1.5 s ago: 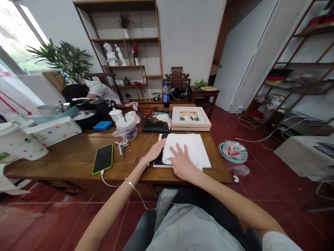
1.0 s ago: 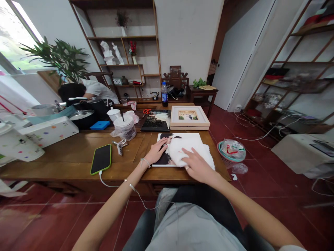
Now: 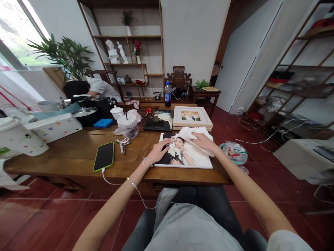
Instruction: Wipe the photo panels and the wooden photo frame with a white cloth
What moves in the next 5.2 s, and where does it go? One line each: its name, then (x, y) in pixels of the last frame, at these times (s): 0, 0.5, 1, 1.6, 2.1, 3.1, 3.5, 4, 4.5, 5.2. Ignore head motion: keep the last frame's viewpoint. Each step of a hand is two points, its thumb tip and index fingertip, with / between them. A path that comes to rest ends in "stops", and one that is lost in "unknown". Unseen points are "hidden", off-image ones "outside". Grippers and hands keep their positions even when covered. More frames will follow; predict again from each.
white cloth: (195, 135) (197, 156) (194, 135) (195, 161) (193, 135) (191, 135) (191, 148) (190, 145) (190, 143) (187, 138)
right hand: (190, 138)/(187, 139) (196, 176)/(186, 172) (194, 144)/(186, 140) (199, 180)/(186, 177) (194, 144)/(185, 141) (191, 142)/(183, 140) (192, 159)/(182, 156) (193, 159)/(182, 155) (191, 155)/(181, 152) (189, 144)/(182, 143)

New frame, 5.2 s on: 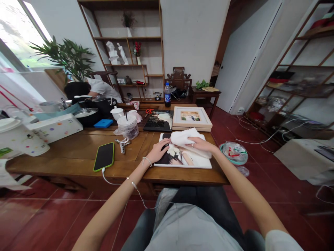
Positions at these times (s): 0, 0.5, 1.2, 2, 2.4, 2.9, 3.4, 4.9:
white cloth: (187, 138) (191, 153) (190, 135) (193, 149) (175, 133) (195, 136) (196, 158) (193, 141)
right hand: (189, 144)/(182, 143) (192, 169)/(179, 166) (188, 143)/(179, 140) (194, 161)/(185, 159) (172, 135)/(167, 138) (196, 139)/(190, 137) (202, 172)/(193, 173) (192, 150)/(185, 147)

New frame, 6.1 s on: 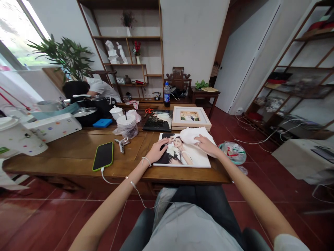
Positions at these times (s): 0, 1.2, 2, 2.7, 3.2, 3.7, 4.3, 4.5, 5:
white cloth: (196, 137) (183, 152) (212, 159) (203, 147) (201, 147) (202, 147) (203, 144) (205, 134) (198, 139)
white wedding photo panel with yellow stand: (182, 150) (184, 152) (195, 137) (181, 151) stops
left hand: (168, 146)/(171, 141) (151, 136)/(156, 135) (168, 142)/(169, 140) (162, 142)/(161, 145) (166, 150)/(159, 148) (167, 150)/(163, 145) (165, 147)/(168, 142) stops
right hand: (197, 144)/(191, 144) (175, 171)/(172, 168) (215, 140)/(220, 136) (207, 159)/(198, 160) (206, 161)/(195, 159) (206, 161)/(195, 158) (208, 156)/(198, 151) (206, 148)/(196, 144) (195, 148)/(188, 145)

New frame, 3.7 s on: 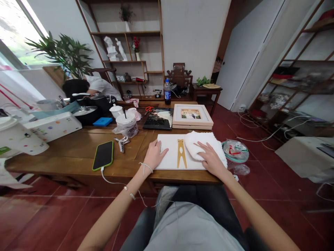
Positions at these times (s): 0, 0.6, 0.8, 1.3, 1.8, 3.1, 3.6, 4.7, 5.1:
white cloth: (204, 146) (204, 143) (206, 133) (199, 138) (199, 138) (202, 156) (195, 137) (190, 137) (191, 157)
right hand: (207, 161)/(196, 157) (209, 156)/(199, 151) (207, 148)/(197, 143) (196, 148)/(189, 144) (197, 148)/(189, 144) (204, 171)/(193, 168) (191, 143)/(185, 142) (184, 143)/(179, 140) (188, 174)/(179, 171)

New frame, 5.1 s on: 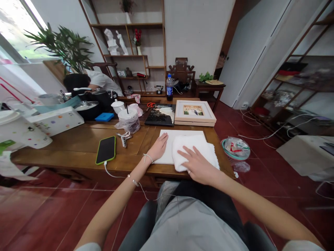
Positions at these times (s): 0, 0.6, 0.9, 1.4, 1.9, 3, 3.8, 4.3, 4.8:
white cloth: (194, 153) (191, 134) (193, 146) (189, 135) (188, 158) (209, 141) (202, 136) (206, 147) (199, 136)
right hand: (191, 170)/(181, 167) (187, 142)/(178, 139) (191, 160)/(182, 159) (181, 143)/(175, 139) (182, 175)/(174, 171) (209, 152)/(199, 146) (204, 149)/(193, 144) (210, 158)/(197, 153) (195, 146)/(187, 142)

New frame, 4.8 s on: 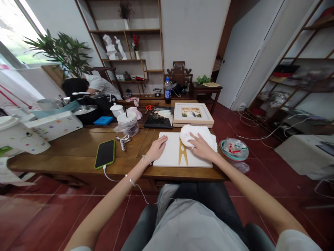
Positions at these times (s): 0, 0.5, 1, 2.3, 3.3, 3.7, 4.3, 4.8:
white cloth: (198, 137) (200, 157) (195, 137) (199, 163) (193, 156) (186, 140) (187, 158) (189, 136)
right hand: (194, 148)/(186, 144) (204, 175)/(195, 174) (192, 147)/(184, 140) (206, 180)/(189, 172) (193, 171)/(182, 169) (180, 151)/(173, 147) (191, 171)/(177, 170) (187, 146)/(178, 143)

